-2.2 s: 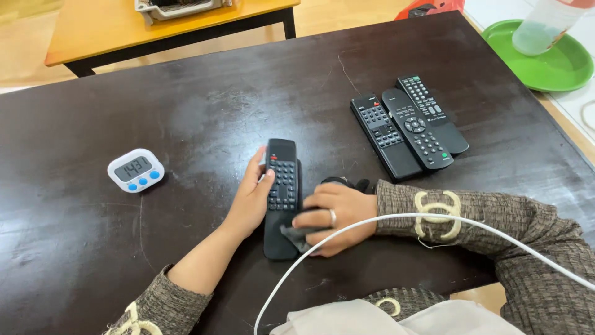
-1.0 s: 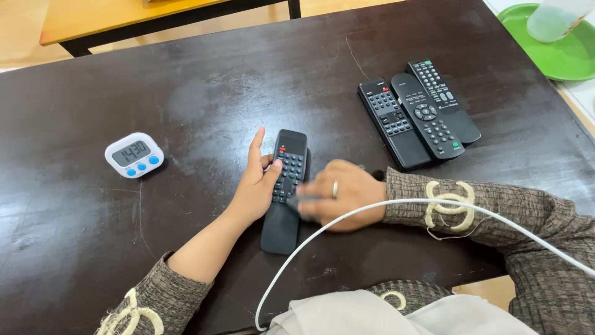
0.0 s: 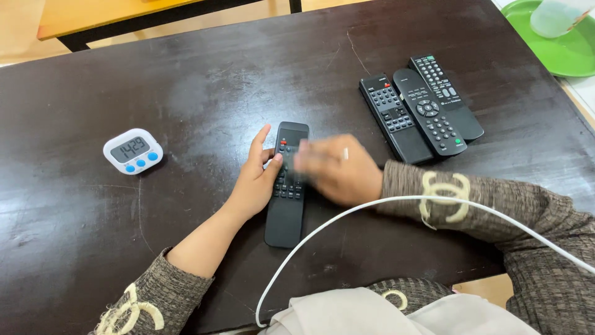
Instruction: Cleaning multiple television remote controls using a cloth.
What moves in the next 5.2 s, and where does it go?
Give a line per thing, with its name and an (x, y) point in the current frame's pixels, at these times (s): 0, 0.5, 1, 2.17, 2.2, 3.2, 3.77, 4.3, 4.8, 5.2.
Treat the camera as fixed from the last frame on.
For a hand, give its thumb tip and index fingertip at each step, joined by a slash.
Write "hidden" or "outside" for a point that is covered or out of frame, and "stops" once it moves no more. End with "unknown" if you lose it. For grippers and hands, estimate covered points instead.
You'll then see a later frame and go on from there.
gray cloth with yellow tag: (308, 163) (305, 231) (306, 172) (300, 174) (300, 173) (301, 187) (300, 169) (301, 180) (305, 202) (300, 157)
left hand: (279, 158)/(267, 126) (279, 157)/(264, 127) (282, 161)/(266, 127) (275, 158)/(271, 126) (278, 159)/(272, 127) (290, 164)/(273, 127) (281, 160)/(272, 125) stops
right hand: (313, 185)/(297, 175) (316, 230)/(299, 228) (315, 185)/(298, 179) (315, 193)/(290, 185) (314, 191)/(290, 182) (316, 205)/(299, 190) (312, 182)/(284, 169) (306, 193)/(283, 192) (312, 217)/(291, 211) (311, 176)/(288, 157)

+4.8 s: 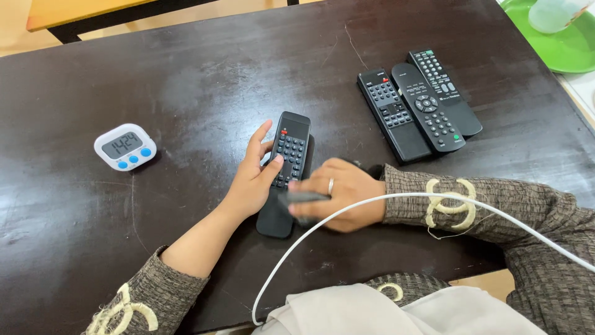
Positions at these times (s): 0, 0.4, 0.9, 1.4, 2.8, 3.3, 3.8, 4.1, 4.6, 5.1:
gray cloth with yellow tag: (305, 199) (300, 154) (300, 219) (300, 203) (296, 233) (300, 155) (297, 188) (302, 152) (295, 219) (303, 177)
left hand: (279, 158)/(269, 122) (278, 158)/(268, 124) (271, 152)/(257, 122) (273, 157)/(256, 123) (278, 159)/(253, 121) (276, 158)/(255, 122) (279, 160)/(269, 129) (279, 160)/(269, 129) (278, 159)/(266, 128) (279, 159)/(264, 127)
right hand: (312, 214)/(291, 208) (311, 173)/(288, 154) (303, 225)/(291, 216) (308, 209)/(287, 204) (310, 228)/(293, 224) (306, 182)/(290, 157) (303, 203)/(291, 181) (313, 172)/(291, 154) (309, 230)/(287, 227) (318, 195)/(292, 172)

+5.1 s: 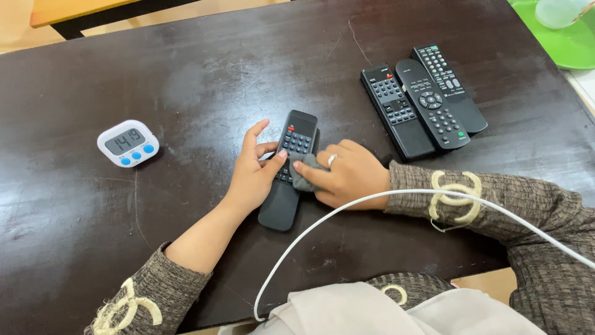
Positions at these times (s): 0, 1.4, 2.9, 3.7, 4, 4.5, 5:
black remote with red button: (289, 169) (297, 163) (287, 152) stops
gray cloth with yellow tag: (308, 173) (314, 178) (316, 197) (302, 154) (317, 188) (304, 174) (303, 173)
left hand: (283, 155)/(268, 122) (288, 152)/(298, 124) (267, 141)/(282, 125) (258, 141)/(282, 119) (254, 136)/(265, 116) (259, 135)/(273, 115) (262, 138)/(275, 116)
right hand: (322, 191)/(296, 168) (327, 191)/(305, 178) (307, 225)/(283, 228) (300, 190)/(283, 169) (309, 238)/(283, 227) (310, 193)/(284, 179) (307, 188)/(279, 186)

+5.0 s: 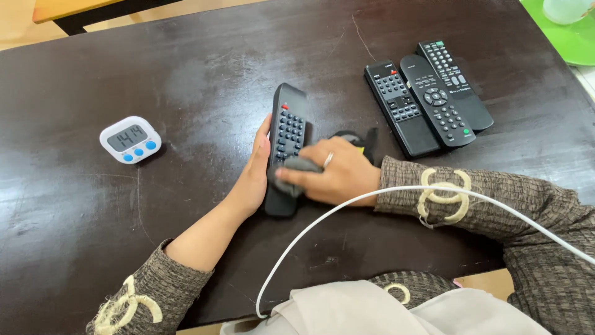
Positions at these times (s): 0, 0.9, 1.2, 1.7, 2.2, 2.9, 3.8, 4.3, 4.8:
gray cloth with yellow tag: (302, 170) (310, 180) (304, 179) (308, 164) (312, 159) (332, 173) (329, 175) (303, 135) (301, 119)
left hand: (261, 135)/(274, 113) (262, 139)/(274, 115) (259, 136)/(273, 116) (260, 134)/(282, 118) (267, 136)/(284, 119) (273, 144)/(281, 123) (268, 142)/(270, 115) (254, 135)/(255, 114) (267, 132)/(281, 121)
right hand: (306, 185)/(278, 184) (310, 196)/(277, 193) (311, 198)/(279, 176) (305, 181)/(280, 179) (309, 178)/(285, 181) (315, 208)/(297, 204) (306, 207)/(295, 201) (298, 149)/(287, 137) (299, 134)/(287, 110)

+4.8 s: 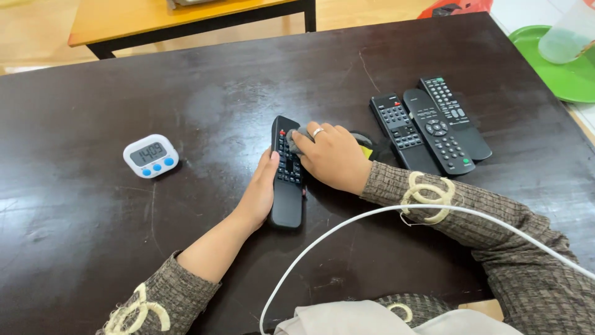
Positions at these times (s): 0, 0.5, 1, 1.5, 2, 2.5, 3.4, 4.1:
gray cloth with yellow tag: (307, 141) (306, 143) (308, 161) (304, 168) (307, 149) (311, 145) (319, 177) (325, 181)
left hand: (274, 153)/(287, 142) (276, 159)/(281, 141) (271, 157)/(277, 141) (272, 157)/(275, 141) (279, 157)/(278, 137) (284, 160)/(283, 137) (288, 167)/(287, 142) (293, 168)/(290, 142)
right hand: (304, 155)/(294, 133) (303, 158)/(294, 134) (299, 176)/(290, 152) (298, 182)/(286, 161) (309, 161)/(286, 156) (314, 165)/(300, 147) (307, 201)/(295, 175) (306, 205)/(307, 189)

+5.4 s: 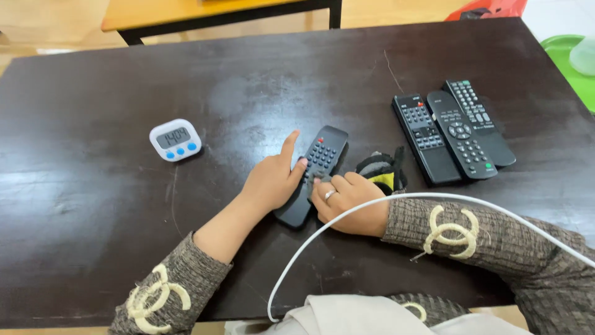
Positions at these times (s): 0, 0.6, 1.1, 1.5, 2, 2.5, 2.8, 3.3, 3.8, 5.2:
black remote with red button: (312, 176) (311, 176) (311, 177) (320, 164) (324, 155) (320, 159) (318, 156) (328, 148) (330, 156) (328, 156)
gray cloth with yellow tag: (350, 178) (328, 200) (322, 188) (346, 145) (342, 147) (345, 133) (343, 133) (369, 157) (367, 143) (392, 140)
left hand: (303, 163)/(293, 130) (302, 163)/(294, 128) (304, 167)/(297, 129) (307, 169)/(303, 129) (330, 210)/(315, 142) (318, 197)/(312, 146) (321, 194)/(315, 151) (318, 192)/(322, 150) (321, 192)/(323, 149) (320, 193)/(322, 155)
right hand: (323, 202)/(320, 185) (322, 235)/(309, 218) (307, 200)/(313, 188) (329, 155)/(338, 148) (330, 156)/(341, 143) (340, 140)/(337, 122) (331, 152)/(321, 131) (335, 175)/(331, 157) (335, 152)/(341, 140) (331, 151)/(340, 145)

